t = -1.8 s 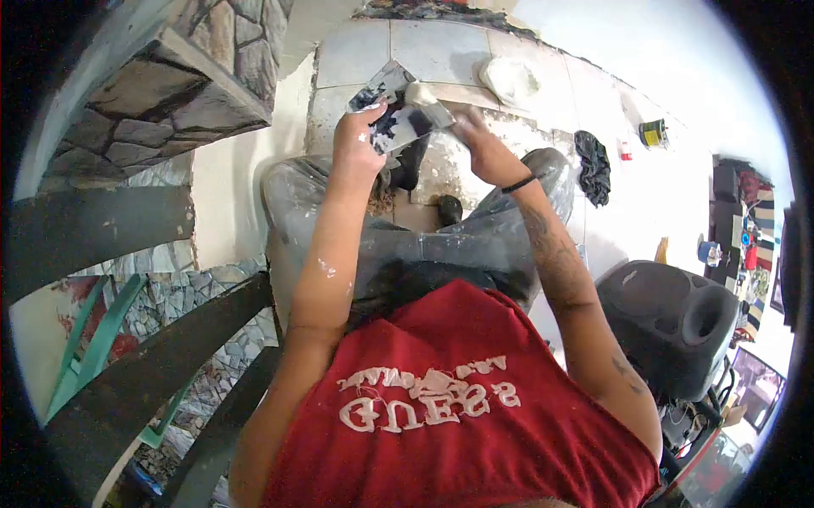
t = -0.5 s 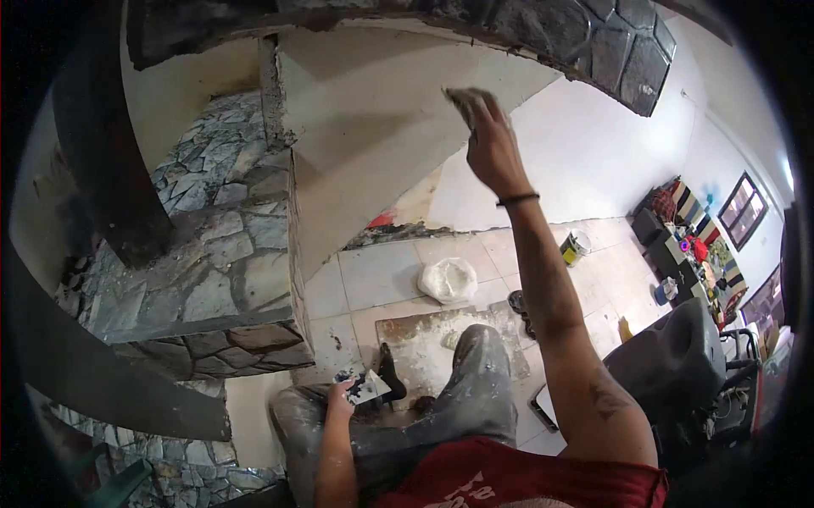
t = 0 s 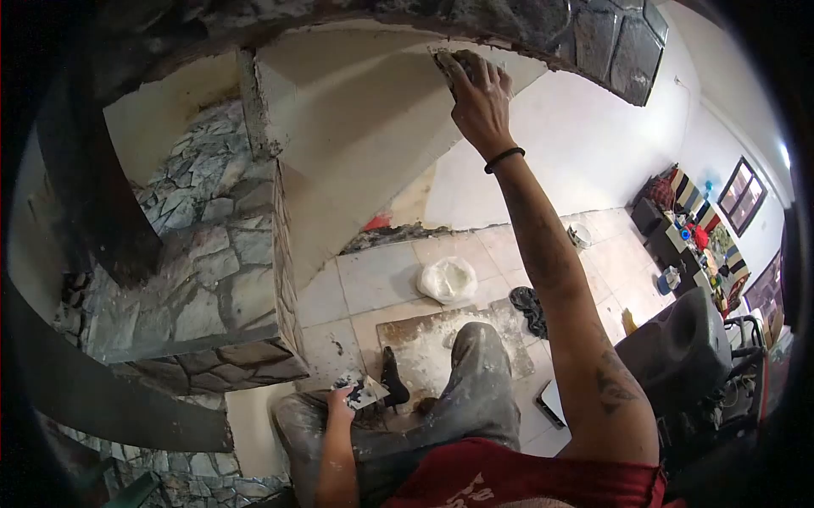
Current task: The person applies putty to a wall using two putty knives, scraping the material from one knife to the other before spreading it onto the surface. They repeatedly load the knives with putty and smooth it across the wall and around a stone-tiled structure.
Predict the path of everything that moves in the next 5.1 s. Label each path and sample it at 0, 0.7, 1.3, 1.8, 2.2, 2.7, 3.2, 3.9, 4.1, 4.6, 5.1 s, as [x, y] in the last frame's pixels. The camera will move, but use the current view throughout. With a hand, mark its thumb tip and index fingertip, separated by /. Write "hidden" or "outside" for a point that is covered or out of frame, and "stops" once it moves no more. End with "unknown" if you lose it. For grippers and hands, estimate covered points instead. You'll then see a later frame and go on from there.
putty-smeared metal scraper blade: [362, 391] [361, 388] [362, 386] [363, 385] [363, 388] [363, 387] [366, 352] [398, 369] [389, 400] [375, 401] [371, 372]
putty-smeared dark metal scraper blade: [452, 69] [443, 106] [455, 63] [440, 114] [457, 114] [440, 77] [415, 297] [505, 182] [548, 82] [403, 144] [431, 331]
left hand: [350, 384]/[352, 379] [351, 385]/[353, 383] [353, 381]/[356, 377] [354, 384]/[355, 382] [355, 384]/[358, 383] [354, 382]/[357, 380] [357, 355]/[356, 343] [383, 366]/[384, 354] [377, 395]/[377, 385] [359, 399]/[362, 392] [363, 375]/[353, 359]
right hand: [462, 84]/[445, 58] [427, 128]/[418, 97] [445, 79]/[429, 54] [421, 135]/[414, 106] [442, 130]/[432, 102] [416, 103]/[409, 71] [425, 305]/[416, 273] [508, 207]/[499, 173] [544, 105]/[543, 72] [385, 164]/[394, 131] [446, 345]/[435, 306]

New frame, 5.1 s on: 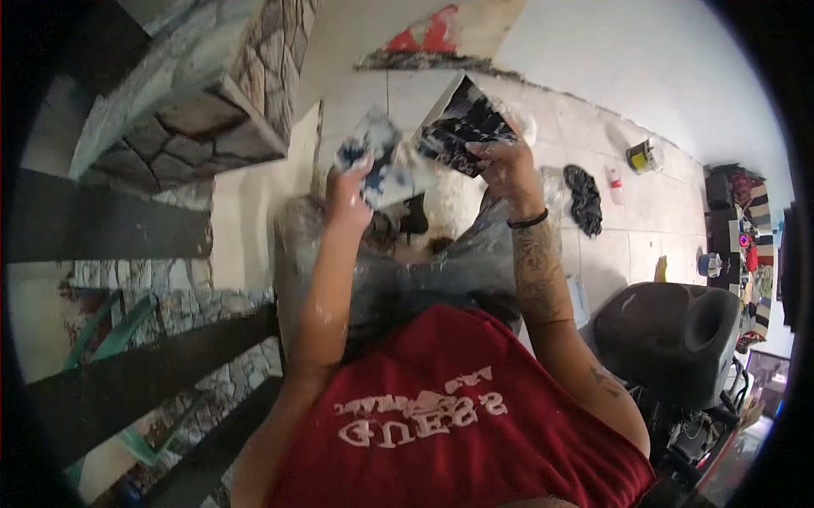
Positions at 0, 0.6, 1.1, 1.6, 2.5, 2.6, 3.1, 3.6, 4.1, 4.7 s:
putty-smeared metal scraper blade: [382, 163] [406, 145] [374, 180] [378, 209] [377, 208] [376, 208] [374, 208] [378, 205] [364, 157] [363, 149]
putty-smeared dark metal scraper blade: [466, 126] [459, 157] [484, 111] outside outside outside outside outside [442, 89] [422, 152]
left hand: [370, 163]/[365, 144] [409, 144]/[404, 130] [365, 176]/[360, 167] [372, 202]/[375, 193] [371, 202]/[374, 193] [370, 201]/[373, 192] [369, 202]/[374, 193] [372, 199]/[375, 192] [353, 154]/[356, 144] [354, 141]/[355, 129]
right hand: [480, 148]/[479, 99] [488, 189]/[460, 151] [501, 129]/[489, 121] outside outside [389, 16]/outside unknown

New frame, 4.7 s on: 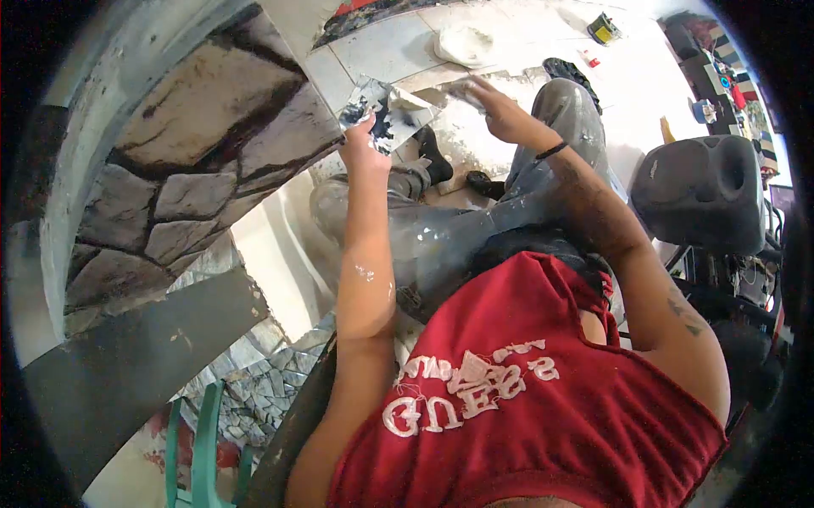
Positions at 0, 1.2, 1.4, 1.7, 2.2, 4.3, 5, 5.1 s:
putty-smeared metal scraper blade: [385, 114] [378, 149] [376, 150] [381, 147] [374, 143] [348, 150] [349, 140] [358, 115]
putty-smeared dark metal scraper blade: [452, 93] outside outside hidden [329, 47] [331, 1] [371, 72] [413, 61]
left hand: [372, 109]/[364, 97] [341, 144]/[338, 138] [339, 145]/[337, 138] [337, 144]/[336, 137] [333, 145]/[333, 135] [315, 162]/[300, 157] [325, 140]/[324, 134] [345, 113]/[337, 105]
right hand: [490, 115]/[451, 91] outside outside unknown

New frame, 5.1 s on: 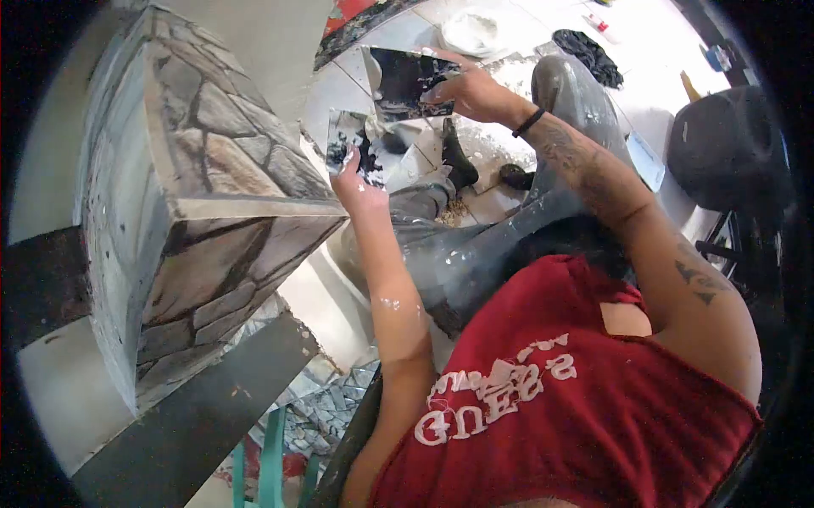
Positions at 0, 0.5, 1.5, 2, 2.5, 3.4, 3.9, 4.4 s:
putty-smeared metal scraper blade: [369, 146] [368, 143] [380, 165] [362, 157] [383, 172] [389, 171] stops
putty-smeared dark metal scraper blade: [410, 84] [436, 64] outside [403, 145] [439, 10] outside outside [325, 49]
left hand: [355, 148]/[347, 139] [358, 143]/[349, 132] [367, 176]/[357, 159] [358, 160]/[340, 156] [351, 187]/[340, 175] [353, 184]/[344, 178] stops
right hand: [442, 97]/[422, 95] [458, 92]/[438, 50] outside [441, 155]/[399, 145] [462, 17]/outside [339, 4]/outside outside [324, 69]/[298, 50]

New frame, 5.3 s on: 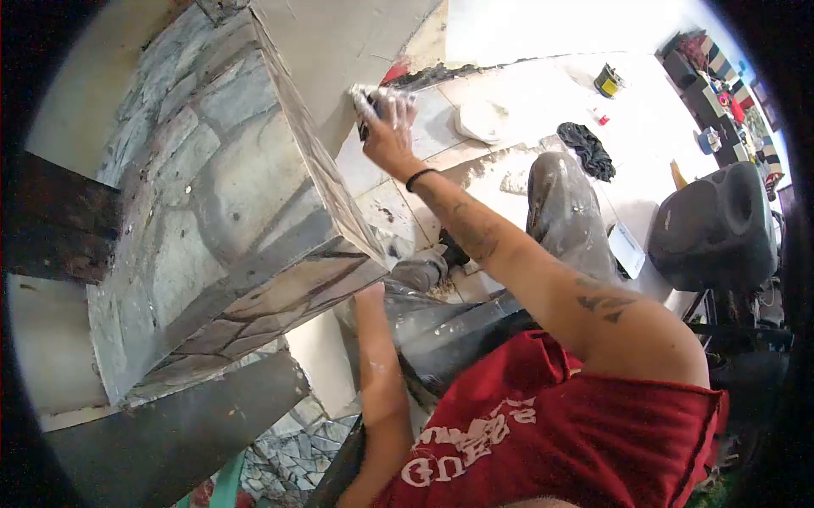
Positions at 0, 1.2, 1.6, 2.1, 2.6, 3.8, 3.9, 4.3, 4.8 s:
putty-smeared metal scraper blade: [392, 248] [368, 206] [391, 231] [391, 234] [394, 238] [377, 215] [378, 212] [389, 231] [389, 241]
putty-smeared dark metal scraper blade: [375, 107] [413, 207] [459, 81] [409, 71] [433, 14] [420, 208] [424, 212] [433, 93] [402, 88]
left hand: [362, 248]/[359, 240] [359, 208]/[346, 200] [364, 236]/[361, 229] [367, 244]/[367, 237] [367, 240]/[367, 235] [373, 214]/[361, 203] [371, 213]/[356, 202] [360, 240]/[356, 236] [360, 242]/[359, 235]
right hand: [371, 123]/[357, 94] [443, 216]/[406, 211] [465, 106]/[455, 66] [402, 86]/[396, 58] [425, 42]/[424, 5] [450, 220]/[417, 204] [450, 227]/[413, 216] [446, 130]/[427, 95] [389, 105]/[384, 80]

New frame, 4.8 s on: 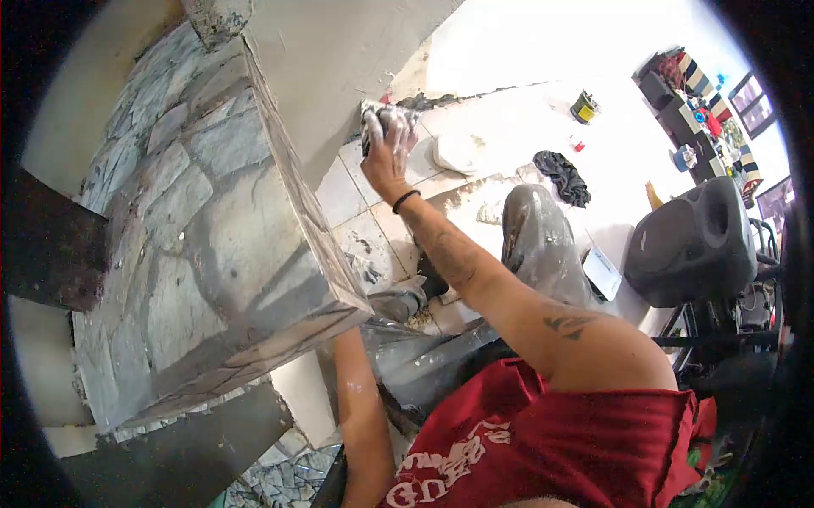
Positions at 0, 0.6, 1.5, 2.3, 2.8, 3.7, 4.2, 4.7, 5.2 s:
putty-smeared metal scraper blade: [368, 273] [367, 271] [359, 253] [370, 268] [366, 272] [367, 273] [367, 271] [357, 260] [351, 244]
putty-smeared dark metal scraper blade: [385, 123] [390, 101] [416, 246] [409, 123] [370, 159] [372, 147] [370, 117] [367, 209] [411, 244]
left hand: [339, 274]/[338, 267] [336, 273]/[336, 265] [339, 252]/[335, 241] [348, 270]/[342, 262] [338, 275]/[337, 271] [339, 275]/[335, 269] [342, 274]/[340, 269] [340, 268]/[339, 259] [331, 248]/[335, 236]
right hand: [372, 140]/[368, 115] [378, 119]/[377, 88] [442, 252]/[405, 243] [419, 152]/[403, 120] [362, 173]/[352, 151] [364, 166]/[358, 139] [358, 136]/[353, 105] [376, 217]/[360, 200] [432, 251]/[406, 234]

